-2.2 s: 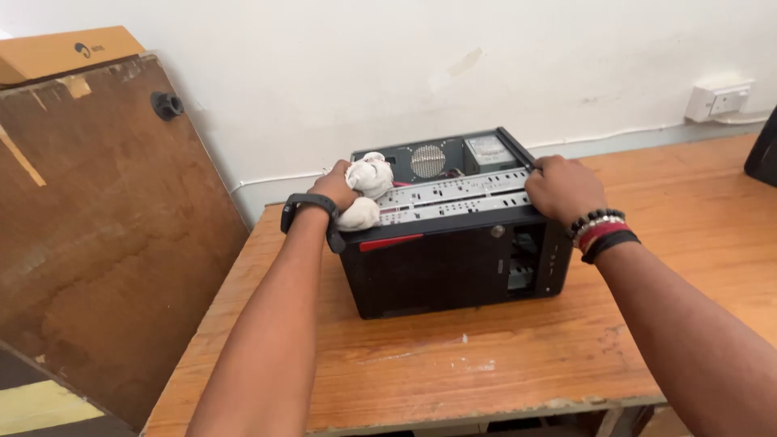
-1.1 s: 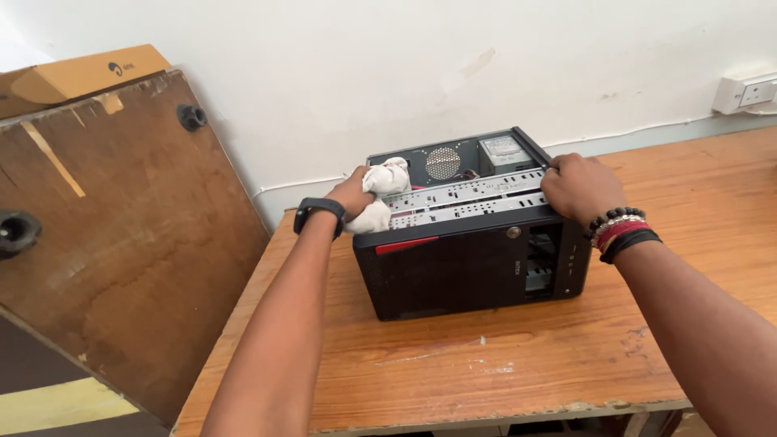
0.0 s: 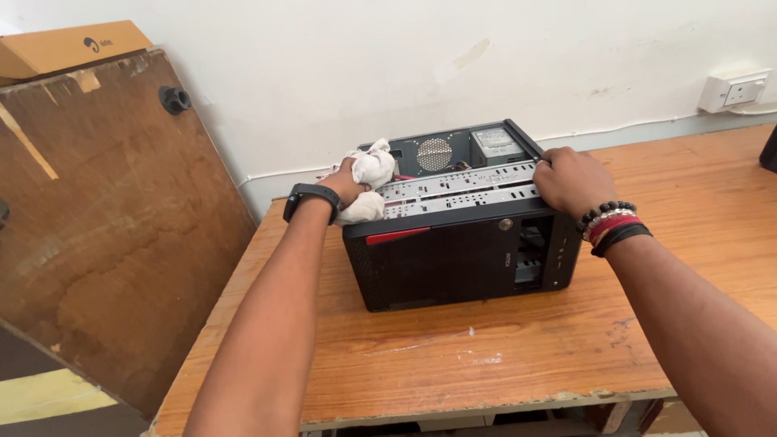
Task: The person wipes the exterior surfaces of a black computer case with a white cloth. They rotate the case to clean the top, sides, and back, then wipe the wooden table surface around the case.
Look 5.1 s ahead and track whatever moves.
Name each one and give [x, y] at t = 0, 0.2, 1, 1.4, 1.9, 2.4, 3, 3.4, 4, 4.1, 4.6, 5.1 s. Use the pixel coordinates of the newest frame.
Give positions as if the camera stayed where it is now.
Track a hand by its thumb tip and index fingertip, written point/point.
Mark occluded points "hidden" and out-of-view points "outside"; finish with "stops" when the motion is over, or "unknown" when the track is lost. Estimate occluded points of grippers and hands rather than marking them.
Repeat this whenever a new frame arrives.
white cloth with red stitching: [369, 180] [370, 174] [345, 284] [341, 223] [356, 279] [355, 231] [492, 272] [415, 243] [445, 205] [467, 203] [455, 185] [429, 186]
left hand: [369, 188]/[355, 155] [370, 184]/[353, 154] [347, 272]/[348, 268] [327, 213]/[335, 210] [344, 246]/[355, 249] [410, 254]/[350, 241] [479, 322]/[484, 278] [450, 292]/[413, 247] [478, 209]/[431, 186] [493, 207]/[452, 184] [475, 183]/[438, 170] [454, 187]/[415, 197]

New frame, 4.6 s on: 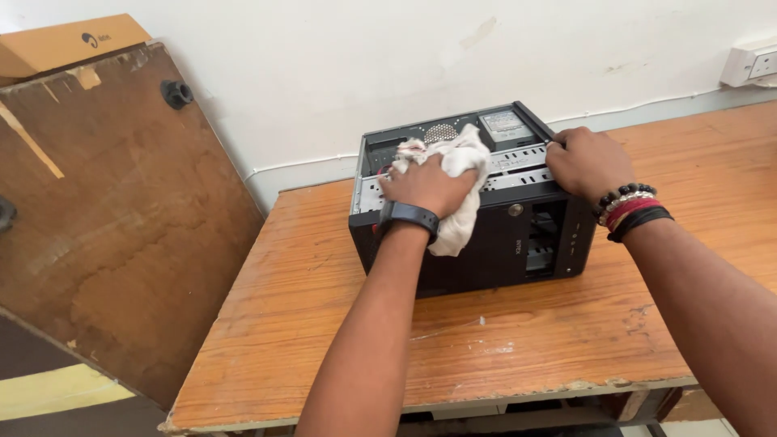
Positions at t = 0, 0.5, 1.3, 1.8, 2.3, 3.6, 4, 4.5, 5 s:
white cloth with red stitching: [456, 176] [431, 177] [483, 174] [490, 173] [510, 170] [522, 178] [515, 178] [421, 195] [395, 194]
left hand: [477, 173]/[440, 161] [456, 178]/[417, 189] [512, 178]/[478, 166] [521, 178]/[472, 177] [548, 178]/[512, 167] [565, 211]/[522, 171] [559, 213]/[510, 172] [458, 227]/[415, 184] [434, 212]/[385, 207]
right hand: [554, 145]/[554, 149] [550, 147]/[554, 149] [548, 146]/[554, 147] [550, 146]/[554, 150] [548, 114]/[562, 159] [560, 100]/[563, 112] [549, 105]/[563, 121] [542, 111]/[567, 123] [542, 110]/[565, 126]

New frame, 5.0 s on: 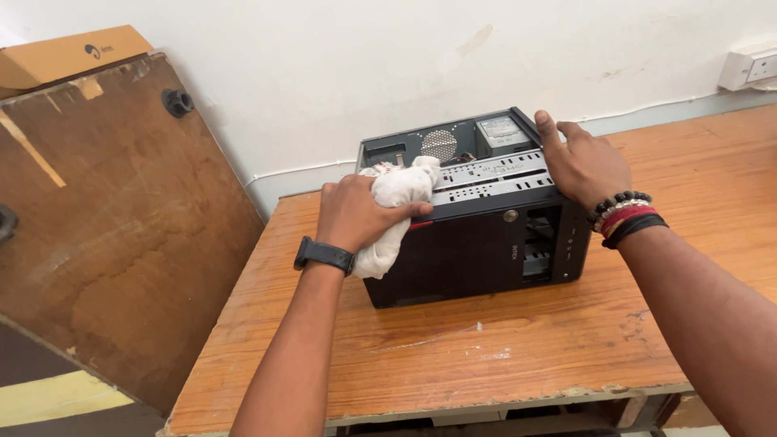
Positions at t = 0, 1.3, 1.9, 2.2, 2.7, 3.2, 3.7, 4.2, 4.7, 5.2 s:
white cloth with red stitching: [396, 199] [465, 165] [418, 160] [452, 181] [490, 194] [417, 199] [400, 197] [405, 191] [419, 195] [492, 180]
left hand: [434, 217]/[386, 212] [479, 181]/[470, 156] [422, 130]/[419, 144] [467, 169]/[465, 166] [508, 216]/[494, 179] [437, 207]/[415, 188] [418, 193]/[389, 175] [422, 187]/[400, 173] [445, 194]/[410, 193] [517, 190]/[486, 185]
right hand: [541, 115]/[565, 130] [541, 116]/[566, 129] [541, 120]/[567, 128] [540, 121]/[569, 130] [539, 122]/[562, 136] [535, 126]/[562, 137] [533, 129]/[566, 135] [535, 131]/[565, 137] [537, 130]/[567, 137] [549, 116]/[564, 142]

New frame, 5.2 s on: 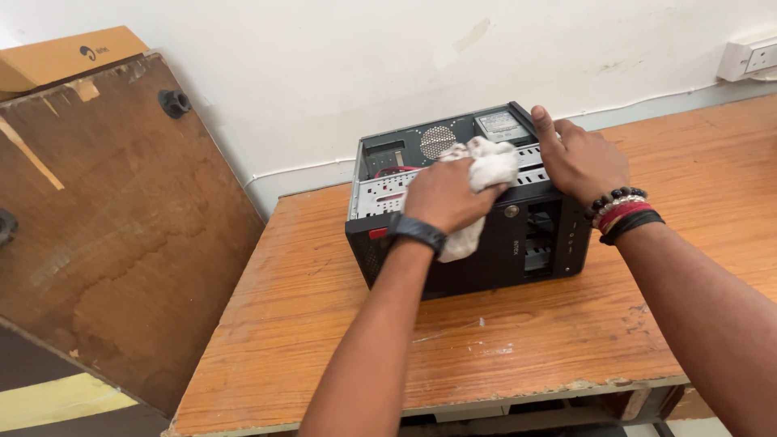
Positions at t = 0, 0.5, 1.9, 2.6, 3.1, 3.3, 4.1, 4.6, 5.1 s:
white cloth with red stitching: [481, 177] [515, 172] [498, 156] [453, 165] [498, 156] [497, 137] [467, 197] [541, 179] [448, 208]
left hand: [506, 186]/[476, 182] [549, 185]/[521, 131] [405, 178]/[360, 167] [380, 178]/[374, 180] [397, 185]/[373, 179] stops
right hand: [537, 111]/[554, 138] [545, 105]/[555, 144] [498, 175]/[489, 128] [407, 195]/[412, 166] [489, 173]/[497, 140] [494, 157]/[498, 123] [429, 230]/[464, 190] [499, 188]/[526, 175] [405, 259]/[409, 217]

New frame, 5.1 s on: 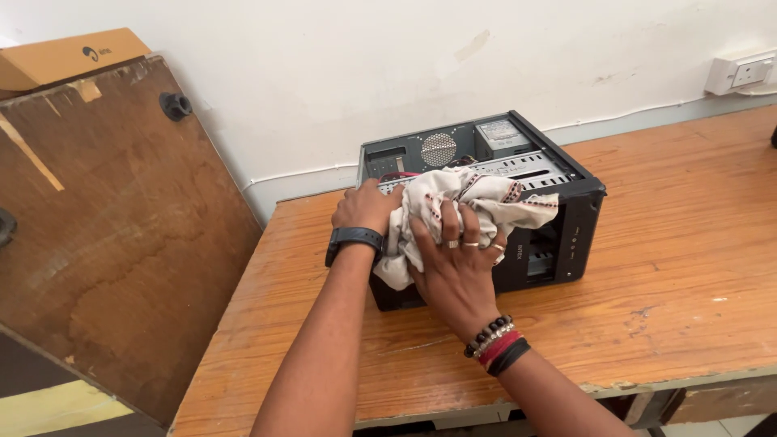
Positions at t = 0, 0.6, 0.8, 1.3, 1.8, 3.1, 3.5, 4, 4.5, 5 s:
white cloth with red stitching: [452, 210] [437, 276] [436, 296] [469, 284] [503, 267] [470, 300] [565, 289] [526, 306] [400, 328] [473, 314]
right hand: [409, 260]/[413, 219] [413, 327]/[406, 289] [417, 340]/[415, 301] [441, 315]/[448, 279] [468, 290]/[480, 260] [450, 319]/[452, 289] [542, 291]/[553, 272] [483, 319]/[495, 288] [377, 372]/[376, 330] [458, 337]/[461, 290]

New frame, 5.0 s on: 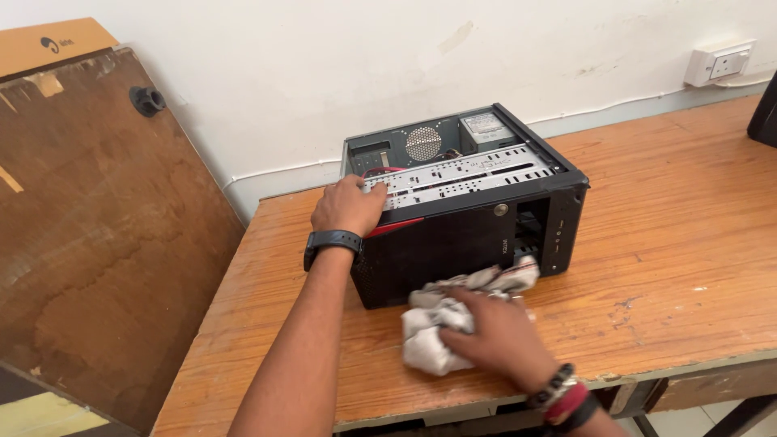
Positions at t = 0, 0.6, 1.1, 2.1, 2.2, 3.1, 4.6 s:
white cloth with red stitching: [459, 311] [556, 275] [562, 226] [500, 311] [463, 330] [426, 214] [427, 205]
right hand: [444, 334]/[447, 287] [548, 279]/[561, 253] [553, 247]/[561, 196] [487, 330]/[489, 291] [460, 344]/[455, 306] [399, 240]/[411, 194] [381, 227]/[402, 197]

